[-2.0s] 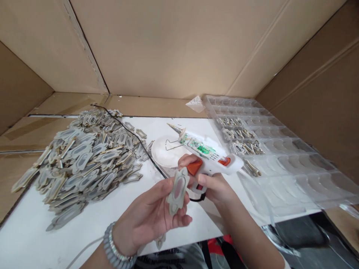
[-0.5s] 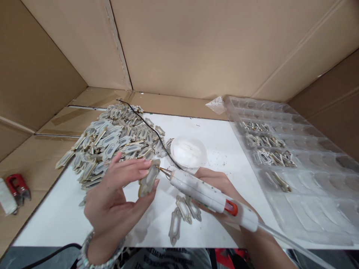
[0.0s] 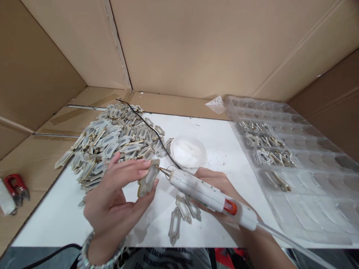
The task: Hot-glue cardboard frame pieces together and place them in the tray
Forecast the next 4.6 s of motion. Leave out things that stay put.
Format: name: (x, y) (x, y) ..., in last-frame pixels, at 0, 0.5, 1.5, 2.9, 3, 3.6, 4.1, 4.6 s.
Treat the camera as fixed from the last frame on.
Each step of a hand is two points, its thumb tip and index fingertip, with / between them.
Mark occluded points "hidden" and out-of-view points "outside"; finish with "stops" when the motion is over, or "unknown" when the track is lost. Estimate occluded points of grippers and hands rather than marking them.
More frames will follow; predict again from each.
white hot glue gun: (208, 196) (207, 194) (220, 171) (221, 169) (220, 169) (211, 192) (207, 190) (206, 190)
ornate cardboard frame piece: (149, 178) (147, 177) (130, 161) hidden hidden hidden hidden hidden
ornate cardboard frame piece: (175, 226) (175, 226) (175, 226) (170, 211) (168, 211) (160, 151) (161, 154) (161, 154)
left hand: (151, 179)/(146, 173) (149, 178)/(142, 173) (134, 162)/(129, 157) (164, 215)/(165, 205) (163, 213)/(165, 208) (154, 164)/(159, 162) (155, 167)/(160, 164) (157, 167)/(162, 164)
right hand: (192, 195)/(203, 205) (188, 201)/(204, 205) (197, 176)/(208, 182) (199, 175)/(206, 183) (198, 175)/(203, 181) (196, 190)/(196, 197) (195, 187)/(196, 195) (194, 188)/(196, 196)

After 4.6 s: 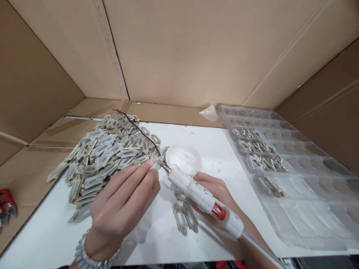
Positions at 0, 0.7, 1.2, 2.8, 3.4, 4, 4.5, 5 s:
white hot glue gun: (201, 199) (204, 195) (203, 195) hidden (218, 197) (203, 214) stops
ornate cardboard frame piece: (155, 164) (155, 165) (155, 166) (205, 215) (148, 195) (133, 202) (137, 204) (136, 205)
left hand: (152, 177)/(156, 174) (152, 177)/(155, 175) (149, 178)/(153, 176) (184, 210)/(197, 197) (145, 199)/(138, 178) (149, 197)/(127, 195) (146, 199)/(134, 198) (146, 197)/(136, 200)
right hand: (189, 197)/(192, 206) (190, 195)/(199, 207) (191, 198)/(200, 208) unknown

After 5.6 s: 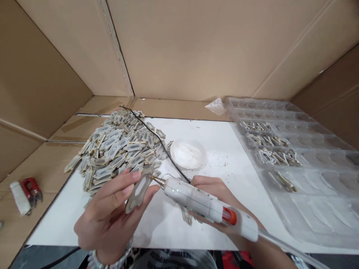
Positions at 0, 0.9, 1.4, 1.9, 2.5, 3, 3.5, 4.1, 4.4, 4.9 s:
white hot glue gun: (205, 204) (218, 182) (217, 181) (218, 179) (218, 177) (217, 179) (213, 197) (198, 204) stops
ornate cardboard frame piece: (139, 191) (129, 182) (82, 177) (74, 172) hidden hidden hidden hidden hidden hidden
ornate cardboard frame piece: (186, 215) (186, 215) (186, 215) (186, 215) (187, 209) (184, 199) (144, 173) (138, 172) (139, 174) (137, 175)
left hand: (151, 186)/(139, 188) (140, 178)/(119, 180) (99, 169)/(77, 175) (90, 163)/(65, 160) (173, 212)/(190, 195) (172, 204)/(182, 198) (136, 186)/(142, 179) (133, 184)/(141, 176) (135, 190)/(145, 178) (135, 184)/(143, 180)
right hand: (191, 211)/(204, 216) (193, 185)/(207, 194) (193, 186)/(208, 192) (191, 186)/(206, 195) (191, 183)/(204, 192) (193, 183)/(206, 189) (193, 191)/(196, 201) (189, 194)/(200, 209) (189, 198)/(202, 209) (190, 199)/(203, 208)

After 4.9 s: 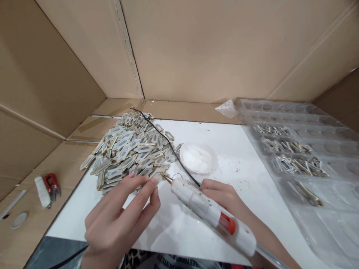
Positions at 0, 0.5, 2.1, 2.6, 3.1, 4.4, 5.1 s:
white hot glue gun: (208, 210) (209, 209) (236, 187) (232, 180) (224, 193) (212, 203) (213, 202)
ornate cardboard frame piece: (153, 179) (153, 179) (208, 211) (182, 195) (155, 168) (159, 179) (157, 178)
left hand: (146, 186)/(154, 182) (146, 184)/(152, 181) (196, 197)/(209, 210) (172, 191)/(175, 172) (152, 172)/(141, 157) (157, 182)/(145, 177) (156, 181)/(141, 176)
right hand: (201, 205)/(216, 216) (199, 204)/(212, 216) (209, 210)/(198, 198) (208, 198)/(207, 197) (203, 201)/(218, 205) (197, 207)/(216, 216) (197, 206)/(219, 217)

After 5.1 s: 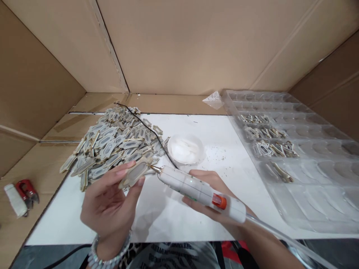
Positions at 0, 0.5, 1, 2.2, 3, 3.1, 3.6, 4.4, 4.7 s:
white hot glue gun: (197, 191) (199, 190) (203, 181) (220, 154) (234, 148) (235, 144) (245, 134) (231, 150) (215, 155)
ornate cardboard frame piece: hidden hidden hidden (196, 200) (196, 200) (196, 200) (196, 200) (161, 184) (170, 186)
left hand: (141, 177)/(121, 173) (141, 176)/(118, 174) (143, 180)/(125, 178) (127, 192)/(117, 191) (217, 188)/(212, 191) (220, 191)/(212, 192) (177, 195)/(183, 192) (161, 186)/(166, 178) (167, 185)/(170, 179)
right hand: (182, 196)/(203, 204) (183, 196)/(201, 204) (183, 190)/(198, 194) (207, 162)/(200, 168) (205, 184)/(204, 161) (207, 198)/(197, 168) (215, 161)/(209, 158) (209, 170)/(203, 166) (190, 176)/(193, 170)

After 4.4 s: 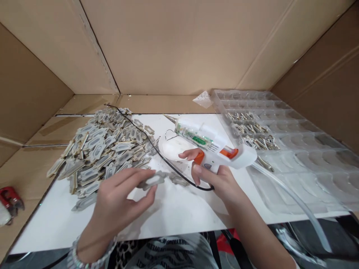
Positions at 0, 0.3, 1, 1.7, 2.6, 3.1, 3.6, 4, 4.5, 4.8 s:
white hot glue gun: (212, 144) (200, 150) (198, 149) (181, 188) (177, 185) (180, 182) (196, 153) (197, 155) (196, 162) (204, 156)
ornate cardboard frame piece: (150, 181) (159, 182) (175, 174) (129, 160) (129, 160) (128, 161) (165, 176) (173, 183) (177, 196) (150, 191)
left hand: (151, 183)/(155, 175) (156, 182)/(159, 176) (177, 174)/(177, 168) (128, 161)/(123, 149) (129, 162)/(123, 149) (126, 163)/(119, 150) (163, 174)/(162, 166) (165, 171)/(169, 180) (170, 190)/(181, 183) (145, 192)/(154, 173)
right hand: (193, 164)/(189, 161) (177, 171)/(181, 166) (178, 167)/(180, 167) (174, 189)/(175, 191) (176, 186)/(179, 191) (176, 185)/(185, 193) (174, 178)/(173, 166) (180, 186)/(171, 174) (186, 200)/(173, 187) (186, 179)/(177, 169)

